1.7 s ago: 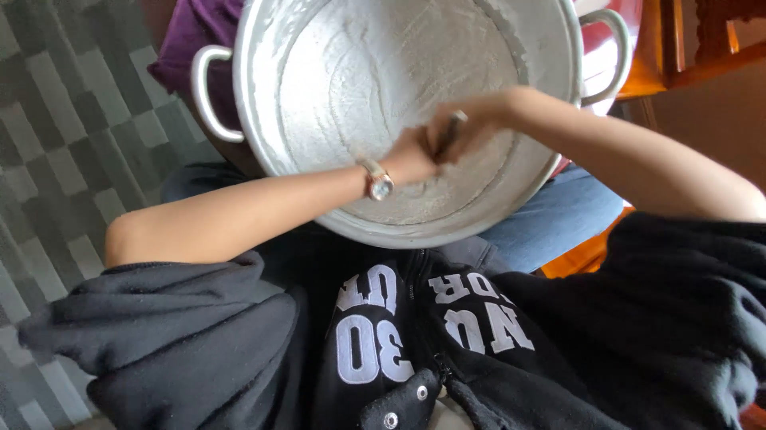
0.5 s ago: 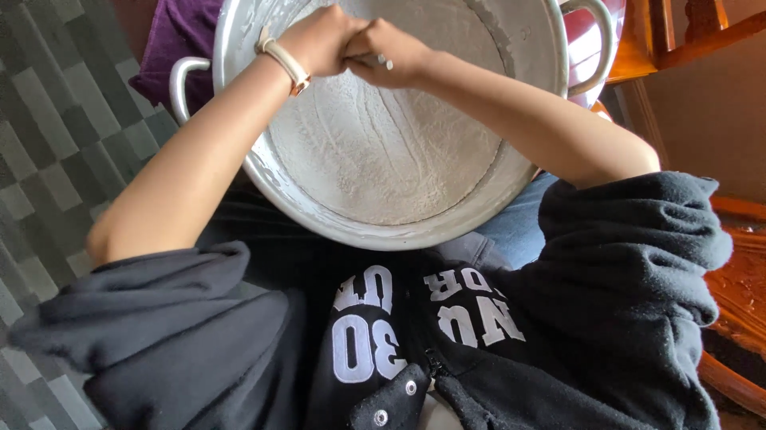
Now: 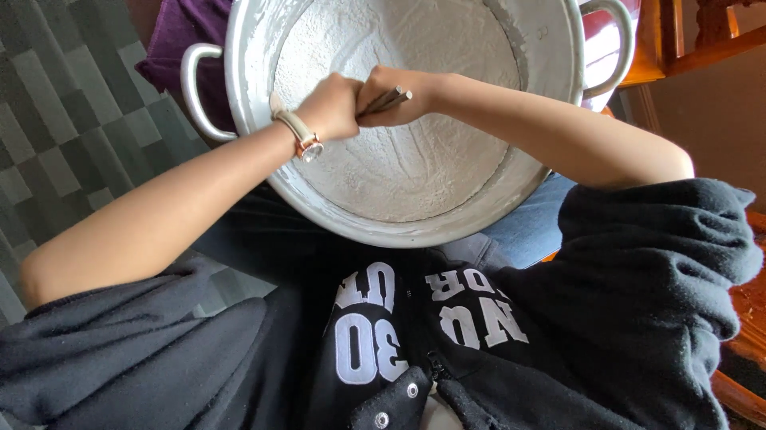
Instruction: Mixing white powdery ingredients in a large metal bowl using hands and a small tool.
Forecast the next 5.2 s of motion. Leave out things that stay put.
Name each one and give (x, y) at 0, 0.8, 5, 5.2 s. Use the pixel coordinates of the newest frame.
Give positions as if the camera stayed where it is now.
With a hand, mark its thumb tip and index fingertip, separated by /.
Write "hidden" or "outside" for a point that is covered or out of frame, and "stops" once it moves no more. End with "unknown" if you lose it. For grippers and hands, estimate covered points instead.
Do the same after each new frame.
pair of metal chopsticks: (373, 106) (426, 48) (334, 111) (335, 144)
left hand: (350, 119)/(360, 119) (433, 89)/(433, 73) outside/(333, 1) outside
right hand: (359, 124)/(363, 130) (408, 70)/(408, 72) (339, 102)/(339, 112) (334, 139)/(333, 145)

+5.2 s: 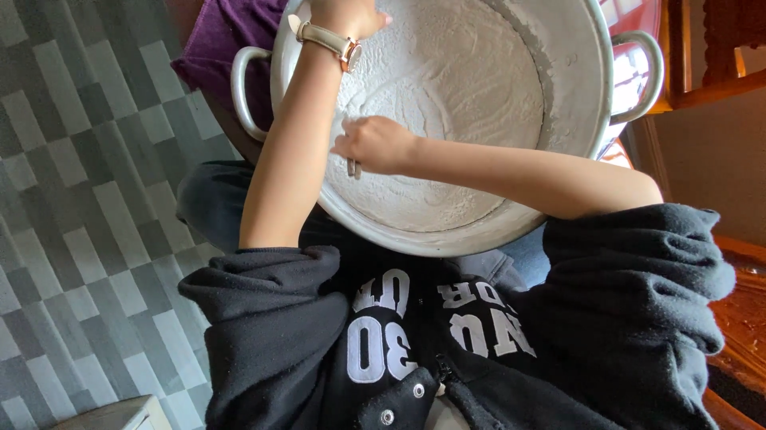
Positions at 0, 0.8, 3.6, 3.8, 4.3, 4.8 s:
pair of metal chopsticks: (353, 153) (441, 213) (378, 181) (399, 199) (485, 146) (514, 83)
left hand: (390, 16)/(364, 11) (392, 25)/(368, 18) (399, 17)/(392, 17) (395, 23)/(389, 21) stops
right hand: (353, 148)/(351, 154) (421, 226)/(443, 219) (378, 170)/(375, 181) (403, 201)/(376, 211) (468, 169)/(457, 175) (493, 102)/(486, 103)

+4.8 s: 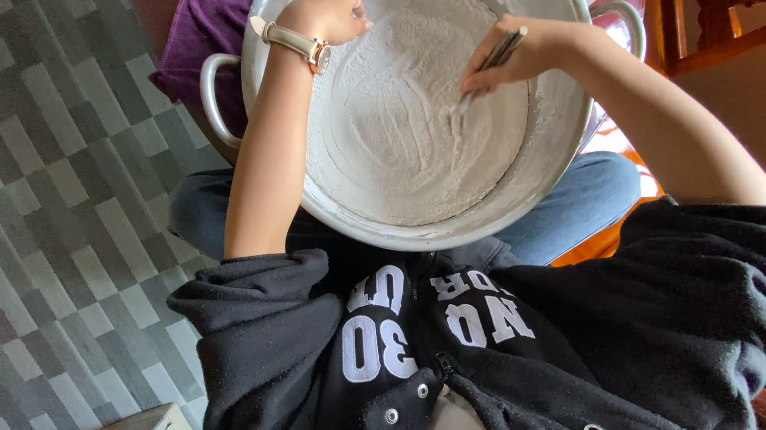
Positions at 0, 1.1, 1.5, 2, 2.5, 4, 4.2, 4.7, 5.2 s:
pair of metal chopsticks: (487, 68) (365, 137) (365, 150) (457, 43) (461, 39) (408, 129) (411, 131) (425, 130) (447, 106)
left hand: (369, 22)/(358, 17) (369, 24)/(359, 15) (368, 25)/(358, 15) (370, 25)/(359, 14) (424, 54)/outside (398, 138)/(392, 140) (409, 148)/(398, 151) (438, 163)/(418, 156) (463, 142)/(465, 131)
right hand: (468, 90)/(461, 91) (374, 131)/(370, 146) (350, 152)/(355, 164) (446, 32)/(446, 51) (446, 35)/(437, 39) (396, 142)/(407, 144) (400, 151)/(398, 159) (419, 155)/(421, 159) (446, 131)/(450, 142)

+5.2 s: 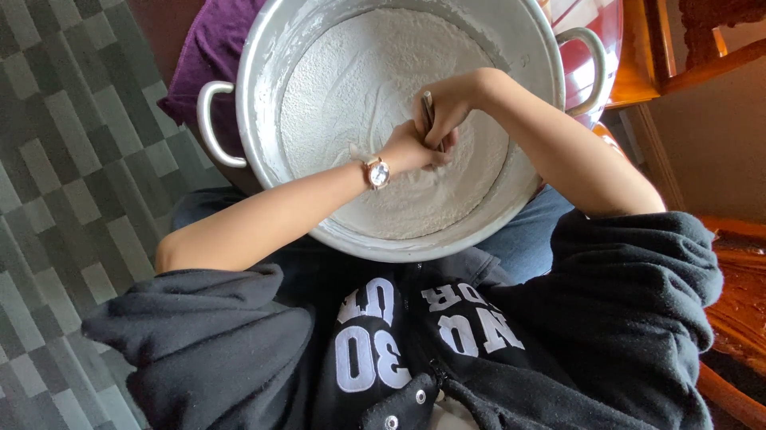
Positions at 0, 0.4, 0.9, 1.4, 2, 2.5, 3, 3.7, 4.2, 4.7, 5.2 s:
pair of metal chopsticks: (432, 125) (431, 93) (420, 70) (413, 41) (392, 84) (388, 108) (394, 86) (384, 92) (386, 114) (409, 128) (401, 114)
left hand: (449, 159)/(451, 149) (439, 125)/(438, 124) (404, 70)/(409, 82) (396, 58)/(390, 59) (368, 106)/(370, 93) (365, 143)/(368, 130) (371, 92)/(372, 89) (368, 117)/(362, 100) (372, 153)/(368, 140) (405, 168)/(417, 158) (391, 148)/(392, 144)
right hand: (430, 149)/(435, 158) (425, 112)/(429, 121) (411, 79)/(404, 82) (400, 46)/(392, 50) (387, 91)/(379, 98) (381, 126)/(372, 125) (391, 92)/(379, 94) (369, 100)/(373, 106) (380, 127)/(372, 128) (407, 139)/(403, 142) (394, 125)/(391, 124)

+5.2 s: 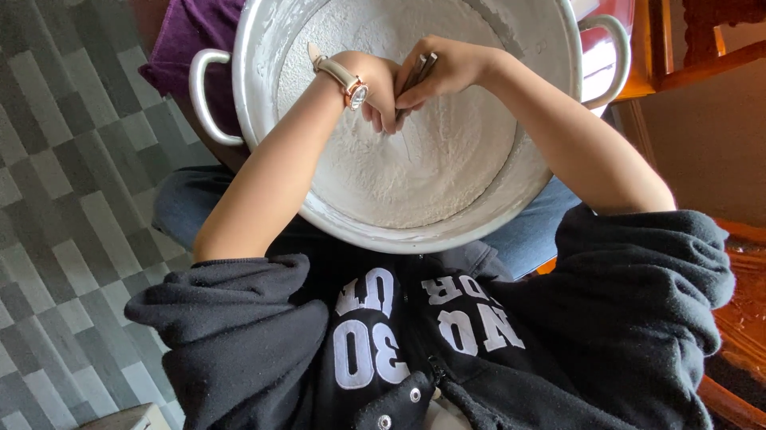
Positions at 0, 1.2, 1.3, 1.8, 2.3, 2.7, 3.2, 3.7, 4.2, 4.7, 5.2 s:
pair of metal chopsticks: (407, 96) (390, 74) (391, 79) (398, 102) (418, 122) (424, 127) (412, 120) (418, 50) (422, 28) (412, 34) (401, 51)
left hand: (394, 132)/(395, 127) (357, 95)/(359, 83) (358, 108)/(359, 92) (376, 141)/(385, 129) (413, 159)/(410, 152) (420, 135)/(414, 121) (425, 120)/(451, 63) (424, 91)/(438, 34) (406, 54)/(424, 22) (400, 47)/(402, 39) (384, 75)/(389, 60)
right hand: (399, 108)/(396, 106) (372, 87)/(362, 90) (373, 95)/(368, 95) (390, 117)/(384, 119) (412, 132)/(410, 138) (414, 137)/(419, 134) (404, 133)/(390, 127) (398, 82)/(395, 75) (400, 44)/(399, 39) (411, 46)/(403, 49) (395, 58)/(392, 66)

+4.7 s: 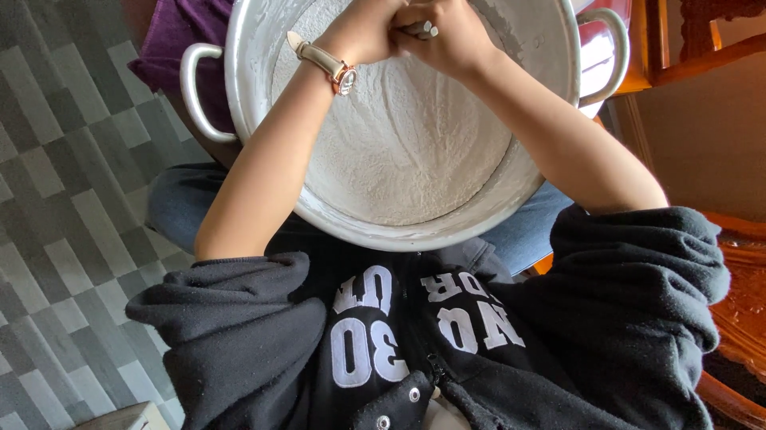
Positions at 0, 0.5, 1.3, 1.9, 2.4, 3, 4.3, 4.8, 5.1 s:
pair of metal chopsticks: (409, 30) (399, 47) (394, 99) (397, 127) (412, 132) (404, 110) hidden hidden hidden
left hand: (397, 42)/(400, 34) (381, 71)/(386, 56) (394, 141)/(389, 126) (404, 133)/(399, 120) (403, 130)/(400, 110) (405, 123)/(399, 100) (403, 63)/(405, 24) (401, 62)/(400, 21) (400, 61)/(403, 15)
right hand: (408, 42)/(400, 45) (392, 54)/(389, 62) (385, 122)/(377, 117) (394, 143)/(382, 142) (402, 150)/(400, 151) (392, 125)/(389, 122) unknown

